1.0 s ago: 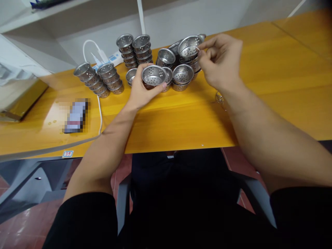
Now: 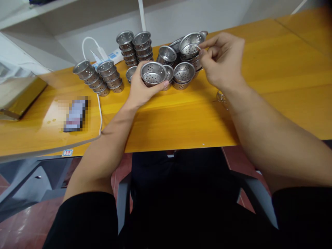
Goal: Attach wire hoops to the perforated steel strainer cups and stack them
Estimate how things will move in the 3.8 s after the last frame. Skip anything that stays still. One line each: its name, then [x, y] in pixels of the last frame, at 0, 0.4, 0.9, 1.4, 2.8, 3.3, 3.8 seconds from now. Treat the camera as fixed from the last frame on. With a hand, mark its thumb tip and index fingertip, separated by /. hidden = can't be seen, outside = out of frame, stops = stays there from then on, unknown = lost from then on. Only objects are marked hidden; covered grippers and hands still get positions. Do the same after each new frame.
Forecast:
perforated steel strainer cup: [154, 74] [153, 74] [154, 73] [153, 75] [164, 77] stops
thin wire hoop: [199, 47] [198, 47] [198, 47] [198, 47] [173, 69] [173, 70] [172, 78]
left hand: [165, 88]/[154, 64] [166, 87]/[154, 64] [164, 88]/[154, 62] [165, 89]/[154, 65] [173, 95]/[162, 64] [176, 94]/[164, 66] [170, 94]/[169, 70]
right hand: [190, 50]/[196, 52] [189, 50]/[196, 52] [189, 50]/[195, 52] [189, 50]/[195, 53] [163, 74]/[172, 72] [162, 75]/[170, 72] [170, 85]/[175, 79]

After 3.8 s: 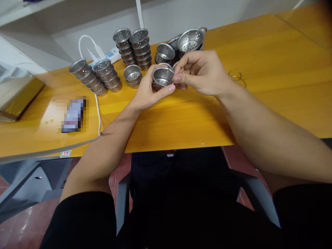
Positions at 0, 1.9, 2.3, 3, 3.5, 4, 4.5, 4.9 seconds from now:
perforated steel strainer cup: [163, 77] [156, 67] [156, 64] [163, 68] stops
thin wire hoop: [170, 76] [156, 70] [156, 68] hidden hidden hidden hidden hidden
tangle of wire hoops: [237, 79] [237, 79] [237, 79] [237, 79] [237, 79] [232, 92] stops
left hand: [169, 93]/[167, 68] [164, 80]/[155, 54] [162, 74]/[151, 53] [161, 71]/[151, 54] [147, 80]/[132, 63] [145, 80]/[132, 71] [148, 75]/[133, 65] [150, 74]/[135, 64]
right hand: [168, 83]/[174, 78] [175, 68]/[175, 54] [178, 57]/[182, 56] [180, 59]/[180, 58] [215, 65]/[217, 69] [221, 76]/[225, 80] [223, 73]/[226, 72] unknown

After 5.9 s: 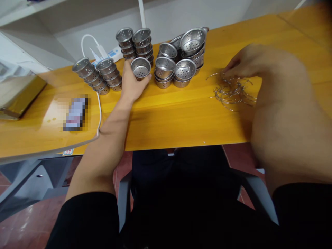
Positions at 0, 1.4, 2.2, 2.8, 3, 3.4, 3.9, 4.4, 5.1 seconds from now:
perforated steel strainer cup: [141, 68] [144, 64] [147, 68] [147, 69] [147, 68] [147, 69] [148, 70] [163, 73] [166, 75]
thin wire hoop: [215, 74] hidden [251, 8] [246, 8] [246, 8] [246, 9] [226, 29] [173, 66] [173, 66]
left hand: [154, 69]/[138, 63] [157, 76]/[140, 51] [162, 79]/[146, 54] [163, 79]/[145, 59] [163, 80]/[145, 55] [160, 78]/[145, 55] [163, 81]/[148, 59] [175, 92]/[161, 62] [177, 93]/[164, 63]
right hand: [225, 77]/[226, 76] [241, 33]/[237, 30] [238, 25]/[241, 18] [238, 22]/[236, 25] [236, 23]/[237, 24] [239, 23]/[236, 23] [214, 30]/[222, 38] [169, 71]/[170, 67] [165, 69]/[171, 67]

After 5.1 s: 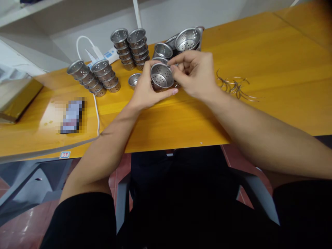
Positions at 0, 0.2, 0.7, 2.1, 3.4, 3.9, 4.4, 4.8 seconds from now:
thin wire hoop: [168, 67] [168, 67] [169, 68] [173, 68] [170, 77] [170, 80] [167, 81] [166, 82]
left hand: [174, 94]/[160, 64] [175, 94]/[161, 66] [176, 93]/[161, 65] [170, 87]/[163, 62] [169, 89]/[165, 71] [171, 95]/[166, 70] [171, 94]/[165, 69] [168, 96]/[162, 67]
right hand: [160, 70]/[166, 68] [159, 70]/[166, 68] [160, 69]/[167, 68] [171, 67]/[170, 65] [167, 79]/[170, 74] [166, 86]/[175, 78] [166, 87]/[172, 77] [166, 84]/[163, 78]

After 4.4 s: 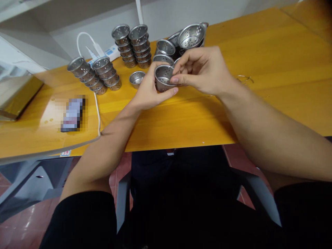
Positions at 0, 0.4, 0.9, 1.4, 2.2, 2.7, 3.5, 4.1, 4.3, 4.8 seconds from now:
perforated steel strainer cup: [165, 77] [162, 76] [163, 76] [161, 75] [162, 73] [168, 62] [185, 61] [185, 59] stops
left hand: [173, 93]/[167, 66] [170, 94]/[164, 65] [174, 93]/[167, 67] [171, 92]/[164, 63] [171, 88]/[163, 59] [167, 85]/[158, 55] [163, 70]/[154, 58] [165, 77]/[157, 77] [167, 82]/[160, 79] [152, 72]/[145, 64]
right hand: [168, 85]/[174, 75] [168, 81]/[166, 76] [173, 84]/[170, 83] [168, 81]/[169, 72] [169, 86]/[164, 83] [172, 75]/[175, 70] [184, 72]/[189, 66] [189, 68]/[189, 60] [190, 69]/[189, 60] [187, 71]/[189, 56]

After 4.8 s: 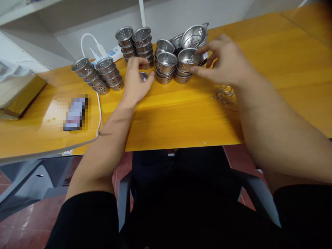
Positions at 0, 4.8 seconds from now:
perforated steel strainer cup: [143, 77] [143, 69]
left hand: [154, 73]/[148, 64] [157, 72]/[139, 63]
right hand: [189, 72]/[191, 58] [230, 63]/[226, 63]

